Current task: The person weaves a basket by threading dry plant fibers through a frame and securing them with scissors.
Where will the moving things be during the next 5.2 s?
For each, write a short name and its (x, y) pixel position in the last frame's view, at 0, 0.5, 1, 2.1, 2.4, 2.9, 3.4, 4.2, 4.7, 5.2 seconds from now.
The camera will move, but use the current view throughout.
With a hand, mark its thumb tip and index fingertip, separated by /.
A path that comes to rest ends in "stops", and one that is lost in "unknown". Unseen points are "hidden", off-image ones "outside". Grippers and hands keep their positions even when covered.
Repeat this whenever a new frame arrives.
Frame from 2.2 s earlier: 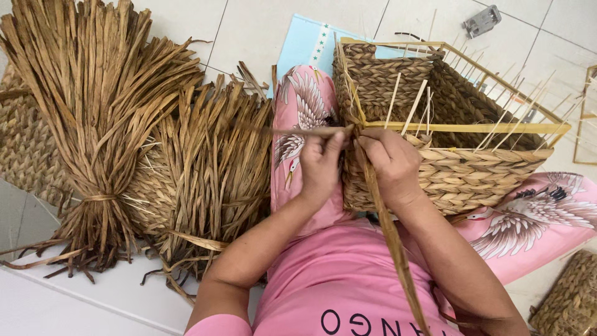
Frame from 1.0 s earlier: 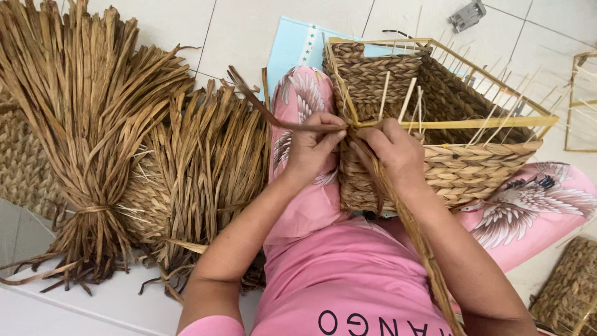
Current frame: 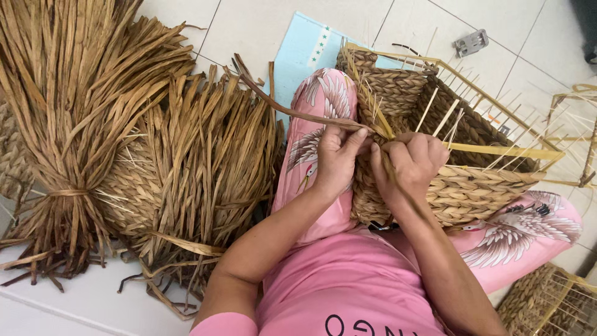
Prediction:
woven basket with yellow frame: (438, 142) (441, 141) (448, 143) (456, 134) (457, 134) (455, 136) (455, 138) (448, 134) (449, 135) (456, 136)
long dry fiber strand: (410, 210) (395, 245) (426, 227) (554, 237) (531, 220) (538, 232) (558, 253) (523, 248) (523, 252) (551, 230)
short brown fiber strand: (289, 112) (313, 153) (389, 215) (386, 177) (385, 178) (380, 179) (439, 173) (551, 161) (517, 180) (545, 193)
left hand: (362, 131)/(361, 128) (368, 143)/(364, 139) (378, 160)/(386, 146) (395, 133)/(396, 124) (392, 129)/(391, 124) (394, 130)/(401, 125) (395, 135)/(395, 129) (397, 130)/(397, 127) (398, 137)/(400, 127) (407, 132)/(405, 128)
right hand: (374, 147)/(386, 152) (381, 140)/(392, 143) (408, 170)/(418, 164) (510, 156)/(529, 123) (420, 142)/(426, 125) (408, 169)/(423, 154) (451, 130)/(440, 124) (436, 134)/(446, 126) (421, 168)/(433, 164) (451, 139)/(456, 134)

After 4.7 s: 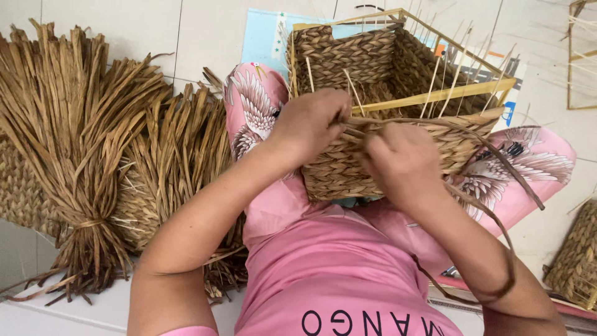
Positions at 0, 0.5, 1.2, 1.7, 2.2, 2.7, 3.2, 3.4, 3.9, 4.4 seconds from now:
long dry fiber strand: (494, 219) (521, 187) (533, 154) (377, 118) (418, 123) (476, 135) (480, 138) (501, 140) (422, 138) (389, 182)
short brown fiber strand: (476, 138) (496, 149) (365, 159) (371, 145) (417, 181) (359, 141) (439, 107) (437, 109) (379, 117) (377, 167)
left hand: (341, 124)/(338, 114) (352, 116)/(349, 113) (351, 116)/(353, 110) (350, 115)/(345, 112) (347, 120)/(343, 97) (349, 119)/(354, 111) (358, 125)/(356, 116) (356, 129)/(352, 122) (349, 134)/(353, 129) (343, 144)/(350, 139)
right hand: (368, 151)/(376, 144) (384, 114)/(385, 109) (369, 134)/(365, 143) (384, 120)/(389, 116) (442, 131)/(442, 125) (357, 157)/(367, 146) (373, 150)/(371, 142) (372, 153)/(374, 154) (368, 106)/(375, 107) (363, 137)/(369, 131)

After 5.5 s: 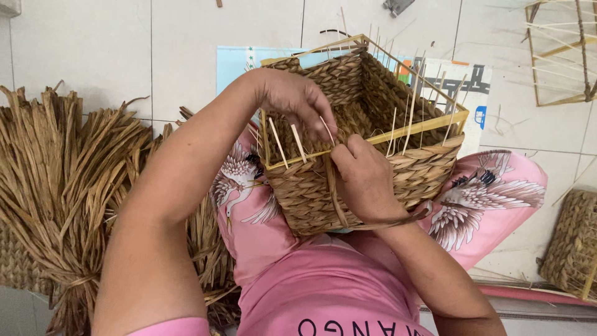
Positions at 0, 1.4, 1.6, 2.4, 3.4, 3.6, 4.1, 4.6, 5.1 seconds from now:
woven basket with yellow frame: (357, 135) (358, 130) (359, 130) (357, 135) (351, 146) (335, 143) (289, 143) (294, 148) (374, 167)
scissors with red and green handles: hidden hidden hidden hidden hidden hidden (406, 200) (407, 206) (456, 283)
long dry fiber strand: (382, 222) (326, 149) (295, 102) (339, 145) hidden hidden hidden hidden hidden
short brown fiber strand: (333, 191) hidden hidden hidden (398, 170) (411, 150) (308, 189) (318, 187) (401, 225)
left hand: (319, 134)/(333, 137) (320, 118)/(327, 118) (302, 62)/(292, 84) (349, 146)/(341, 151) (312, 147)/(319, 138) (274, 149)/(282, 138) (209, 169)/(212, 158) (219, 174)/(220, 166) (331, 177)/(337, 159)
right hand: (335, 162)/(340, 160) (340, 167)/(340, 157) (337, 168)/(338, 159) (345, 172)/(350, 158) (469, 186)/(479, 181) (583, 175)/(588, 170) (413, 200)/(415, 202) (400, 206)/(410, 216) (441, 306)/(458, 268)

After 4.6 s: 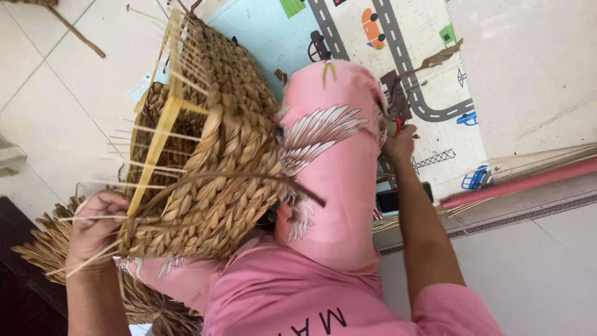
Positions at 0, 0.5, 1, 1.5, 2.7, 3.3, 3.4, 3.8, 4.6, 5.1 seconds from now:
woven basket with yellow frame: (201, 145) (242, 134) (206, 147) (186, 147) (185, 142) (158, 149) (166, 144) (157, 154) (158, 154) (164, 151)
scissors with red and green handles: (396, 117) (382, 220) (282, 192) (258, 188) hidden hidden hidden hidden hidden hidden
short brown fiber strand: (229, 175) (294, 183) (244, 164) (242, 150) (232, 141) (197, 129) (199, 125) (200, 129) hidden hidden
left hand: (125, 216)/(126, 207) (201, 172)/(195, 151) (202, 174)/(196, 152) (186, 174)/(180, 155) (149, 172)/(149, 146) (76, 203)/(61, 206) (126, 240)/(115, 240) (155, 209)/(142, 209) (173, 232)/(162, 228) (176, 233)/(166, 228)
right hand: (387, 122)/(406, 127) (367, 256)/(384, 200) (288, 238)/(310, 185) (265, 230)/(281, 183) (419, 30)/(421, 24) (175, 177)/(174, 173) (186, 176)/(183, 169) (191, 188)/(183, 183) (186, 188)/(165, 184) (190, 186)/(184, 182)

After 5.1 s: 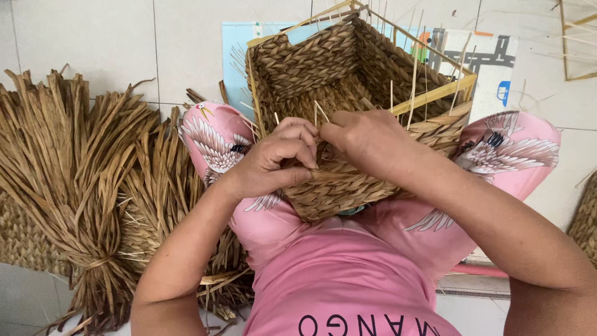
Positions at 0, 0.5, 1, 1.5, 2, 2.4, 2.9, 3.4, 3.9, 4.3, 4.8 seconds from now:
woven basket with yellow frame: (354, 109) (354, 107) (352, 105) (354, 104) (354, 104) (351, 108) (361, 113) (371, 108) (366, 111) (356, 108) (360, 109)
short brown fiber strand: hidden hidden (349, 143) (455, 100) (445, 102) (443, 110) (455, 123) (316, 102) hidden hidden hidden
left hand: (312, 180)/(310, 171) (315, 173)/(322, 158) (307, 143)/(326, 124) (326, 147)/(326, 135) (329, 142)/(317, 135) (338, 112)/(337, 108) (351, 126)/(362, 113) (323, 95)/(321, 61) (336, 143)/(337, 148) (342, 118)/(343, 138) (325, 95)/(345, 111)
right hand: (336, 147)/(336, 141) (334, 145)/(333, 128) (358, 153)/(363, 149) (367, 116)/(390, 118) (338, 176)/(341, 148) (347, 148)/(348, 155) (375, 157)/(364, 159) (387, 167)/(377, 172) (358, 156)/(354, 146) (335, 157)/(343, 152) (330, 155)/(325, 145)

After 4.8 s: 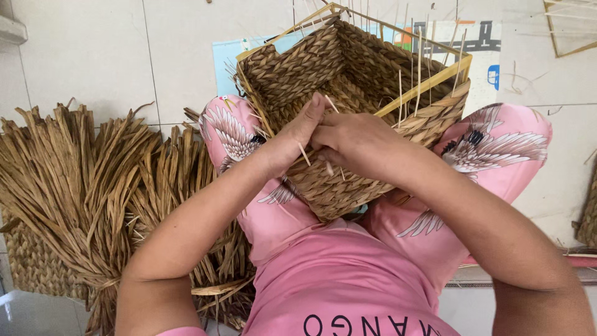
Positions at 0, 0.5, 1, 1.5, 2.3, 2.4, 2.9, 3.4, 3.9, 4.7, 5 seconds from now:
left hand: (314, 98)/(336, 112) (289, 146)/(292, 145) (293, 154)/(287, 141) (329, 150)/(318, 131) (327, 147)/(313, 141) (326, 150)/(317, 143) (307, 149)/(327, 146) (323, 150)/(329, 147) (267, 110)/(275, 91) (302, 149)/(303, 146) (280, 155)/(284, 154)
right hand: (325, 156)/(319, 147) (343, 149)/(335, 125) (376, 150)/(363, 127) (524, 45)/(506, 47) (364, 155)/(361, 148) (347, 158)/(344, 151) (341, 158)/(337, 150) (341, 157)/(346, 156) (381, 150)/(383, 137) (325, 135)/(329, 128) (319, 130)/(333, 121)

